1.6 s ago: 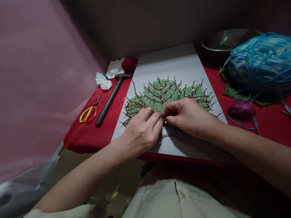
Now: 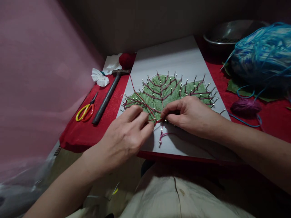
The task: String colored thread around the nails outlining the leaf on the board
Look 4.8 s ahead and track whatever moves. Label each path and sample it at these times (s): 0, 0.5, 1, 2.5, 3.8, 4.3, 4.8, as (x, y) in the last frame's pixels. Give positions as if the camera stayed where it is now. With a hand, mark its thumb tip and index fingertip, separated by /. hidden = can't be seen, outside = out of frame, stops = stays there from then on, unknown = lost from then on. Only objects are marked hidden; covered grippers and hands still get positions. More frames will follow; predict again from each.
red thread: (145, 104) (145, 105) (141, 100) (145, 105) (140, 107) stops
left hand: (151, 129)/(151, 125) (146, 129)/(144, 125) (150, 132)/(158, 138) (154, 132)/(158, 137) (153, 138)/(159, 139) (152, 139)/(158, 141) (151, 141)/(157, 144)
right hand: (171, 116)/(160, 121) (172, 116)/(161, 122) (172, 116)/(161, 122) (172, 115)/(159, 113) (174, 112)/(165, 120) unknown

